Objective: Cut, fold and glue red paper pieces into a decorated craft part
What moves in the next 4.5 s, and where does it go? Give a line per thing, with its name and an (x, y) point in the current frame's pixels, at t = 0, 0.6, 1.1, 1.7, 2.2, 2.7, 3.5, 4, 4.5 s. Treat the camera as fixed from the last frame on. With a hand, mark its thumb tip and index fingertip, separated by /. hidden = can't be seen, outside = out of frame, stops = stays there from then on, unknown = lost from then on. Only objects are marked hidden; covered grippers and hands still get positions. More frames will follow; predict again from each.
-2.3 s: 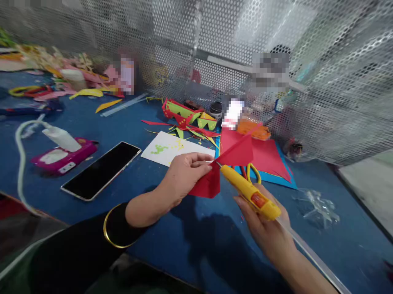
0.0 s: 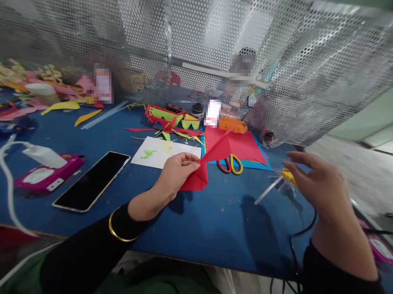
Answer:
red paper glasses cutout: (206, 161) (214, 170) (216, 174) (217, 176) (216, 175) (218, 174) (218, 171) (222, 173) (223, 172)
left hand: (204, 165)/(199, 160) (212, 174)/(211, 174) (216, 178)/(214, 181) (214, 181)/(212, 184) (212, 180)/(211, 184) (212, 181)/(212, 186) (213, 180)/(209, 174) (215, 183)/(211, 175) (214, 184)/(211, 175)
right hand: (280, 163)/(280, 162) (211, 172)/(211, 169) (214, 174)/(217, 179) (214, 175)/(222, 177) (213, 176)/(222, 178) (218, 172)/(224, 173) (217, 172)/(225, 173) (223, 169)/(229, 169) (244, 158)/(240, 164)

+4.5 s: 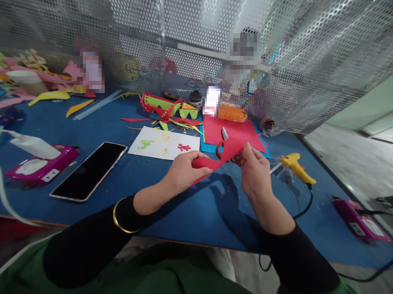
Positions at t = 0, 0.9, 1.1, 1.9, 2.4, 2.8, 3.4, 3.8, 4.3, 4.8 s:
red paper glasses cutout: (222, 159) (212, 183) (211, 183) (212, 183) (211, 179) (209, 175) stops
left hand: (213, 171)/(210, 163) (205, 188)/(211, 190) (205, 206)/(212, 206) (204, 207)/(205, 206) (202, 199)/(203, 202) (204, 199)/(203, 202) (203, 196)/(202, 201) (202, 196)/(201, 200) (205, 204)/(209, 203) (201, 210)/(210, 203)
right hand: (243, 143)/(239, 151) (218, 204)/(206, 200) (214, 208)/(209, 202) (215, 207)/(211, 209) (214, 202)/(214, 207) (213, 199)/(214, 205) (214, 197)/(216, 205) (214, 197)/(215, 204) (220, 199)/(219, 191) (224, 214)/(210, 194)

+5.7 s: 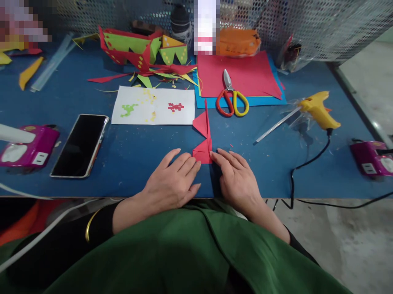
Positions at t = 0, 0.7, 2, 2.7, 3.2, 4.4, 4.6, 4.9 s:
red paper glasses cutout: (204, 137) (204, 137) (203, 137) (203, 139) (205, 129) (199, 122) (197, 118) (207, 97)
left hand: (199, 181)/(200, 164) (205, 188)/(208, 165) (202, 189)/(208, 167) (200, 179)/(199, 155) (214, 145)/(201, 140) (207, 125)/(204, 130) (200, 122)/(196, 127) (188, 101)/(187, 130)
right hand: (226, 172)/(211, 155) (227, 173)/(210, 156) (229, 171)/(213, 154) (225, 178)/(207, 162) (212, 113)/(212, 112) (211, 93)/(217, 99) (213, 96)/(217, 98) (244, 77)/(250, 80)

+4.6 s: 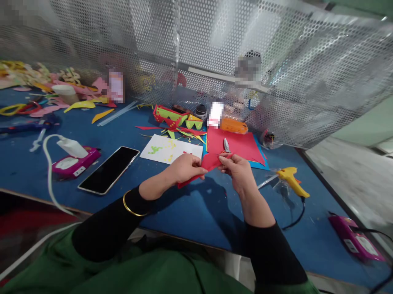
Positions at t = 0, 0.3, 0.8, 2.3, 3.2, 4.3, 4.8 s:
red paper glasses cutout: (206, 167) (215, 155) (211, 151) (212, 182) (212, 179) stops
left hand: (208, 170)/(204, 173) (208, 160)/(203, 174) (215, 156)/(214, 161) (202, 201)/(211, 202) (207, 196)/(205, 199) (207, 195)/(203, 198) (207, 193)/(204, 194)
right hand: (219, 156)/(221, 157) (238, 151)/(242, 152) (231, 165)/(231, 166) (213, 199)/(209, 199) (214, 197)/(214, 201) stops

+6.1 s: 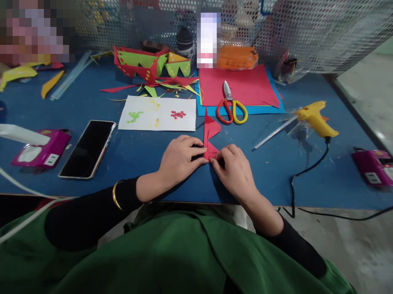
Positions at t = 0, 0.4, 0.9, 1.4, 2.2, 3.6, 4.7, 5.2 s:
left hand: (208, 158)/(208, 153) (206, 156)/(208, 151) (207, 155)/(208, 150) (205, 156)/(208, 150) (196, 149)/(207, 151) (202, 156)/(206, 150) (193, 149)/(207, 150) (199, 152)/(207, 149)
right hand: (213, 158)/(216, 163) (214, 158)/(216, 162) (214, 173)/(206, 161) (211, 184)/(212, 166) (198, 184)/(199, 163) (199, 185)/(202, 165) (197, 178)/(201, 160) (192, 175)/(200, 153)

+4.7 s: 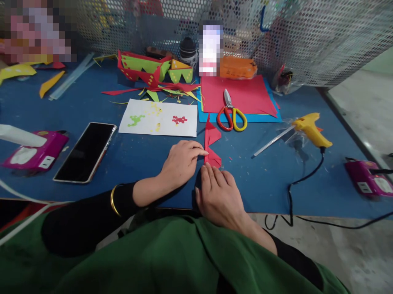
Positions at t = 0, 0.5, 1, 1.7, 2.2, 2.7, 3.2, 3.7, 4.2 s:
red paper glasses cutout: (211, 144) (210, 143) (210, 141) (210, 145) (210, 146) (211, 147) (220, 136) (214, 99) (204, 114)
left hand: (194, 155)/(208, 156) (200, 159)/(208, 155) (200, 160)/(206, 151) (205, 163)/(207, 151) (208, 166)/(207, 151) (209, 166)/(204, 157) (219, 146)/(216, 148) (200, 81)/(200, 97) (201, 111)/(194, 123)
right hand: (198, 185)/(202, 166) (193, 181)/(202, 159) (197, 182)/(202, 160) (211, 189)/(210, 170) (214, 192)/(212, 173) (220, 189)/(220, 171) (219, 156)/(222, 141) (245, 84)/(251, 79) (252, 92)/(245, 99)

